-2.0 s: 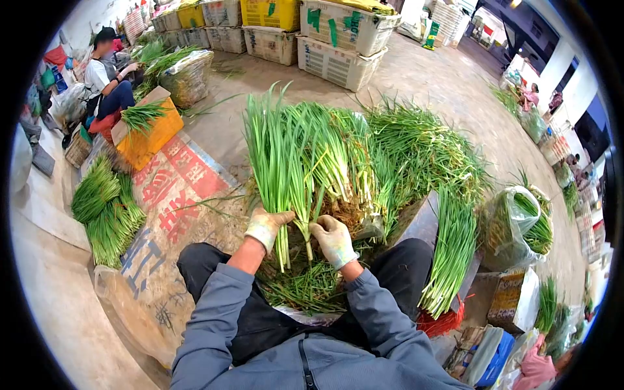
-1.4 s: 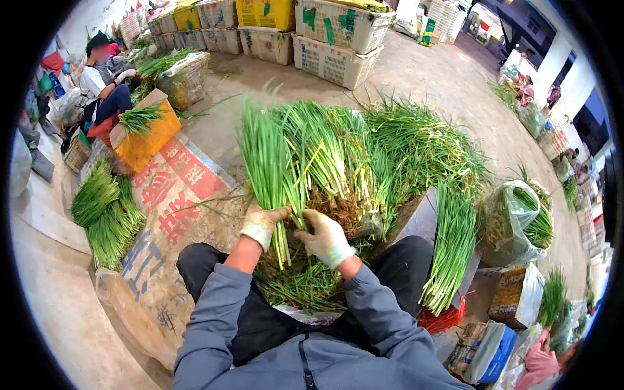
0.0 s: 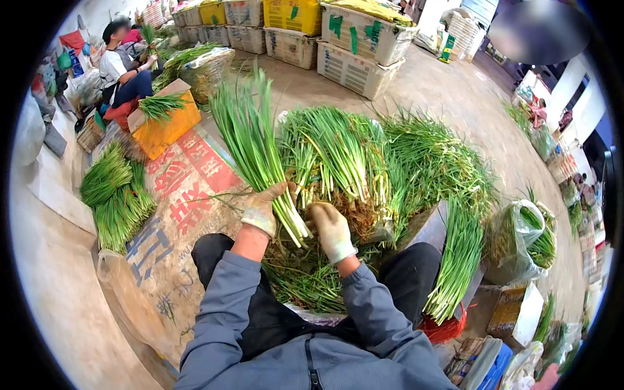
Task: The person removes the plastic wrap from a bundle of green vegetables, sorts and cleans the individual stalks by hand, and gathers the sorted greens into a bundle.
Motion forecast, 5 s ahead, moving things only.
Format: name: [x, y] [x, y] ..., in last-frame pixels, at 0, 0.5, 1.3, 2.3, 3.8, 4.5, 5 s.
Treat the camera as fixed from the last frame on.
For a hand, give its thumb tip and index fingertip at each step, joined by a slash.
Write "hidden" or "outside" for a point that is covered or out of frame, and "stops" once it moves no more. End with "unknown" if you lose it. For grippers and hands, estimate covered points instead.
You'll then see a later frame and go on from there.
bunch of trimmed green stalks: [259, 164] [250, 179] [251, 182] [537, 231] [470, 261] hidden hidden
left hand: [282, 185]/[284, 181] [269, 175]/[269, 173] [268, 172]/[270, 174] [357, 257]/[361, 249] [446, 266]/[446, 256] [436, 216]/[435, 217] [439, 189]/[441, 164]
right hand: [313, 214]/[310, 209] [303, 233]/[299, 231] [299, 244]/[297, 230] [515, 220]/[522, 214] [457, 274]/[474, 273] stops

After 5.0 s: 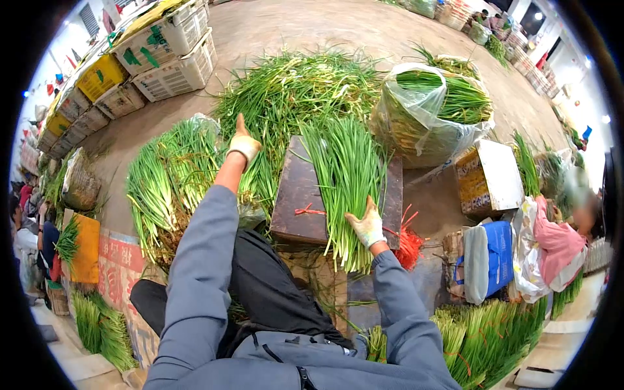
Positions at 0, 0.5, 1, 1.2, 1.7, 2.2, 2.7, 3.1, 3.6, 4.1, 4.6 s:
left hand: [255, 143]/[242, 117] [320, 203]/[319, 197] [310, 197]/[308, 197] [285, 185]/[270, 163] [329, 229]/[319, 223] [371, 254]/[378, 231] [355, 254]/[364, 237] [349, 237]/[348, 223] [345, 244]/[329, 219] [333, 241]/[328, 216] [329, 238]/[323, 218]
right hand: [346, 216]/[372, 196] [348, 214]/[373, 196] [347, 214]/[372, 197] [347, 214]/[370, 196] [386, 231]/[395, 225] [379, 236]/[382, 231] [391, 292]/[392, 291] [383, 280]/[384, 278] [364, 246]/[381, 229] [347, 250]/[348, 239] [365, 245]/[365, 239]

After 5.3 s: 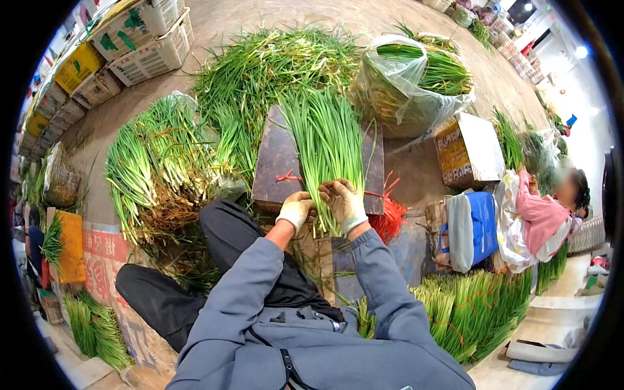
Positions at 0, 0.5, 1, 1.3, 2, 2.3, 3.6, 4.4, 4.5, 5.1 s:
left hand: [315, 202]/[313, 195] [314, 201]/[307, 187] [318, 203]/[303, 183] [319, 201]/[306, 182] [348, 172]/[345, 171] [332, 158]/[329, 157] [347, 208]/[349, 187] [304, 196]/[305, 180] [297, 197]/[298, 181] [294, 215]/[297, 202]
right hand: [338, 184]/[334, 181] [353, 262]/[351, 254] [354, 197]/[367, 184] [361, 202]/[373, 192] [369, 206]/[374, 195] [357, 210]/[371, 194] [374, 201]/[376, 197] [370, 214]/[373, 206] [370, 209]/[372, 205] [365, 225]/[365, 224]

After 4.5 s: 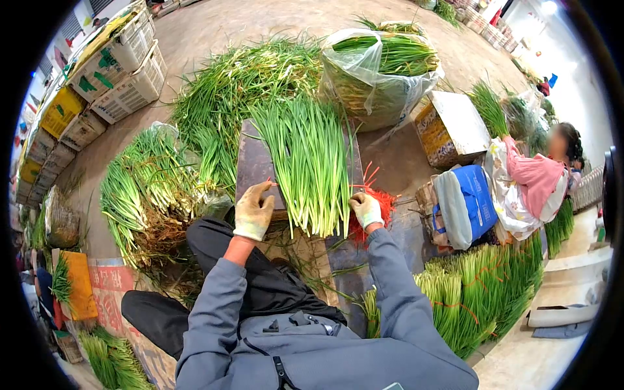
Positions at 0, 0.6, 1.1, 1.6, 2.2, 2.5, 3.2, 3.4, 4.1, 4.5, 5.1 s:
handful of green garlic stalks: hidden hidden hidden hidden hidden hidden [108, 212] [109, 218] [103, 269] [102, 271] [107, 286]
left hand: [270, 199]/[268, 184] [270, 217]/[271, 203] [323, 219]/[330, 209] [333, 234]/[335, 212] [241, 226]/[238, 207] [111, 256]/[107, 250] [111, 255]/[112, 249] [112, 251]/[118, 246] [108, 264]/[109, 258] [108, 271]/[109, 259] [107, 286]/[115, 282]
right hand: [352, 202]/[353, 197] [349, 217]/[349, 217] [337, 214]/[341, 213] [354, 226]/[351, 225] [304, 269]/[305, 264] [158, 240]/[159, 226] [127, 219]/[133, 210] [136, 230]/[136, 212] [181, 275]/[177, 269] [144, 239]/[140, 229] [146, 305]/[145, 300]

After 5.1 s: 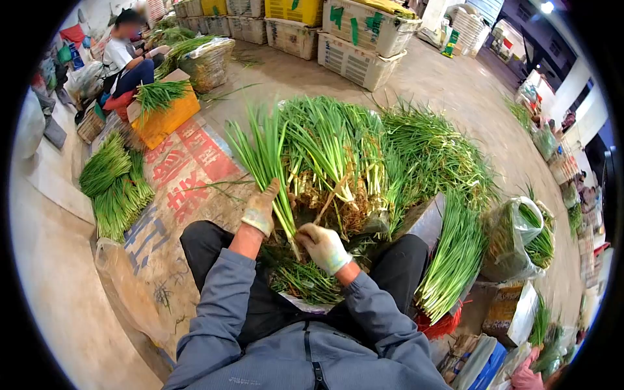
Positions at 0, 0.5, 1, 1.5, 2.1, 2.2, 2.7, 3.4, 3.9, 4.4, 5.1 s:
handful of green garlic stalks: [272, 178] [290, 175] [227, 183] [239, 185] [260, 179] [270, 183] [271, 187] [267, 177] [276, 178] [285, 189] [283, 189]
left hand: [274, 179]/[281, 185] [299, 202]/[292, 188] [236, 173]/[239, 172] [240, 173]/[247, 171] [261, 184]/[274, 170] [266, 190]/[284, 174] [286, 193]/[282, 182] [279, 185]/[281, 183] [290, 193]/[286, 181] [299, 204]/[293, 190] [300, 204]/[291, 193]
right hand: [299, 238]/[301, 233] [301, 217]/[299, 215] [388, 291]/[378, 293] [299, 257]/[294, 239] [290, 244]/[291, 232] [296, 237]/[293, 235] [319, 242]/[317, 244] [299, 230]/[301, 229] [292, 224]/[298, 223] [301, 224]/[302, 223] [314, 217]/[312, 219]

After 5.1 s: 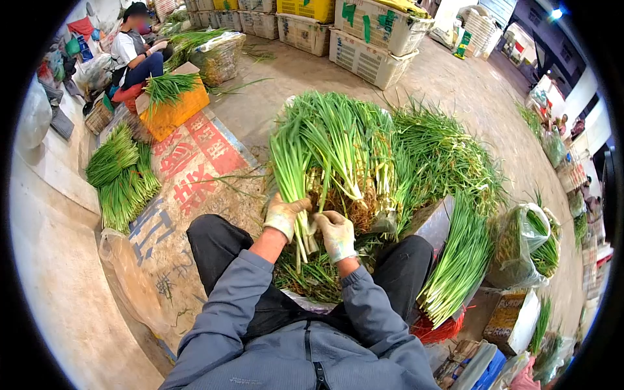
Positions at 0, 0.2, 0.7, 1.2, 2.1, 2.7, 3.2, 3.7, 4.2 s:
handful of green garlic stalks: [291, 185] [275, 182] [279, 179] [222, 163] [315, 169] [244, 163] [256, 161] [302, 162] [261, 152]
left hand: [307, 201]/[299, 190] [295, 193]/[287, 185] [298, 188]/[290, 180] [237, 161]/[237, 154] [335, 193]/[330, 185] [263, 177]/[262, 164] [280, 178]/[280, 173] [322, 189]/[318, 181] [294, 174]/[291, 164]
right hand: [321, 215]/[318, 217] [331, 214]/[330, 211] [308, 223]/[310, 225] [327, 258]/[330, 254] [345, 201]/[343, 201] [335, 251]/[341, 246] [331, 249]/[337, 243] [331, 212]/[331, 211] [345, 184]/[353, 183]

